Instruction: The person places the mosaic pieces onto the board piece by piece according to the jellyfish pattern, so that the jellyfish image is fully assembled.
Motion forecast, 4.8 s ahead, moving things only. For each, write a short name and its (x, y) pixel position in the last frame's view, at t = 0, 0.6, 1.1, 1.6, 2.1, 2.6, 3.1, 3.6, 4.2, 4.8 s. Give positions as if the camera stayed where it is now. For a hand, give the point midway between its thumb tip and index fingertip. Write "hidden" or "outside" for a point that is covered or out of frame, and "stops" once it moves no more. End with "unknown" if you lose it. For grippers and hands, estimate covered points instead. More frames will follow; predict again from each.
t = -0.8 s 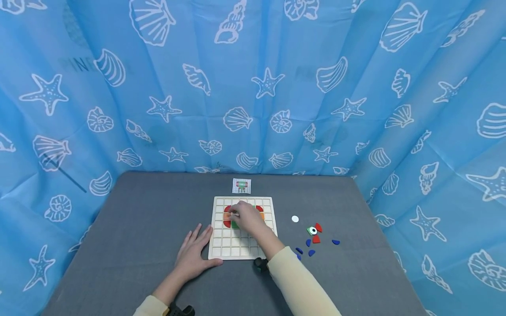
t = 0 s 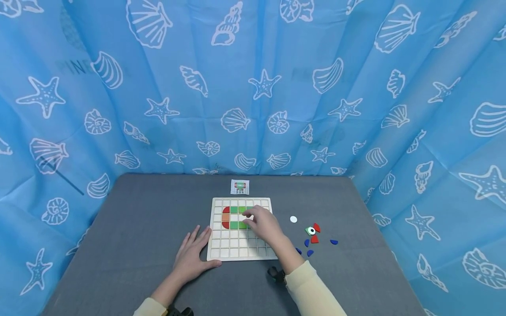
round white eye piece: (311, 232) (311, 232) (311, 232) (311, 232) (311, 232) (311, 232) (311, 231) (311, 231) (307, 226) (296, 222)
right hand: (248, 219) (260, 222) (270, 224) (279, 223) (289, 224) (305, 226) (314, 230) (315, 232) (311, 227) (299, 222)

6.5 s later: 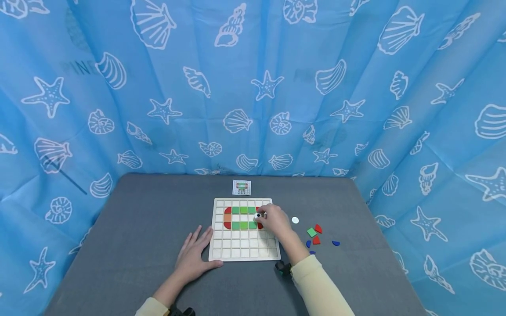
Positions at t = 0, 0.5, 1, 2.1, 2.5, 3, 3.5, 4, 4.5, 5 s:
round white eye piece: (295, 220) (295, 220) (295, 220) (295, 220) (294, 220) (292, 218) (291, 219) (290, 219) (286, 213) (276, 210)
right hand: (260, 218) (255, 218) (255, 217) (291, 215) (294, 221) (297, 219) (299, 218) (295, 220) (290, 214) (279, 211)

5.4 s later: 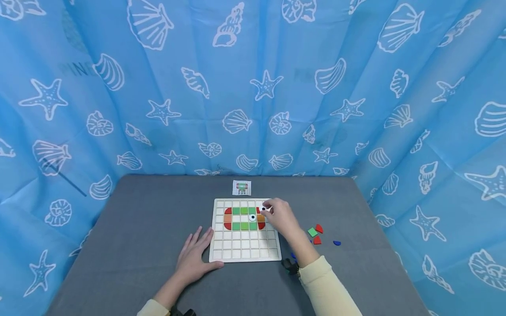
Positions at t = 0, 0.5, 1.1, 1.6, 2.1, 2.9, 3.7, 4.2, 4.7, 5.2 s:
round white eye piece: (263, 209) (248, 212) (238, 217) stops
right hand: (267, 209) (251, 214) (241, 218) (239, 219) (241, 217) (259, 219) (280, 221) (301, 223) (314, 229) (317, 233)

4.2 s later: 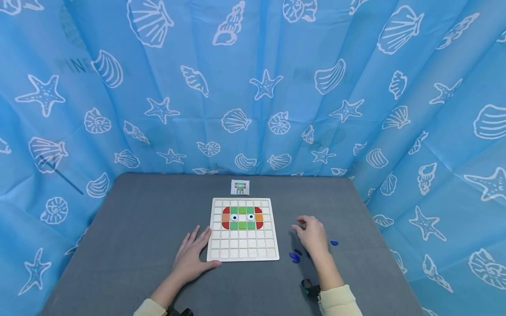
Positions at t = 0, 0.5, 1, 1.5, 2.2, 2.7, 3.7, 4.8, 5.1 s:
green square tile: (310, 231) (310, 231) (309, 231) (294, 221) (268, 222) (249, 227) (243, 234) stops
right hand: (299, 223) (312, 230) (315, 233) (297, 221) (270, 224) (252, 229) (247, 235) (282, 227) (290, 226)

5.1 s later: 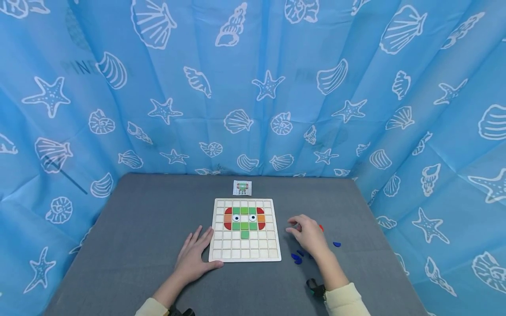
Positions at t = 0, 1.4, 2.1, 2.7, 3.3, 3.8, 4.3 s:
red quarter-circle tile: (321, 228) (321, 228) (319, 225) (293, 225) (268, 229) (256, 234) (253, 234)
right hand: (293, 226) (324, 229) (322, 228) (295, 226) (272, 231) (258, 236) (256, 236)

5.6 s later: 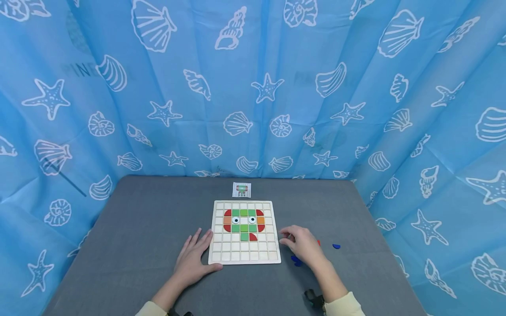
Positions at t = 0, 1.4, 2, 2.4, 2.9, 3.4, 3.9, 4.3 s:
red quarter-circle tile: (319, 242) (316, 243) (314, 237) (296, 229) (270, 233) (256, 233) (238, 234) (235, 236)
right hand: (285, 237) (320, 246) (317, 240) (298, 232) (275, 235) (258, 237) (242, 236) (239, 239)

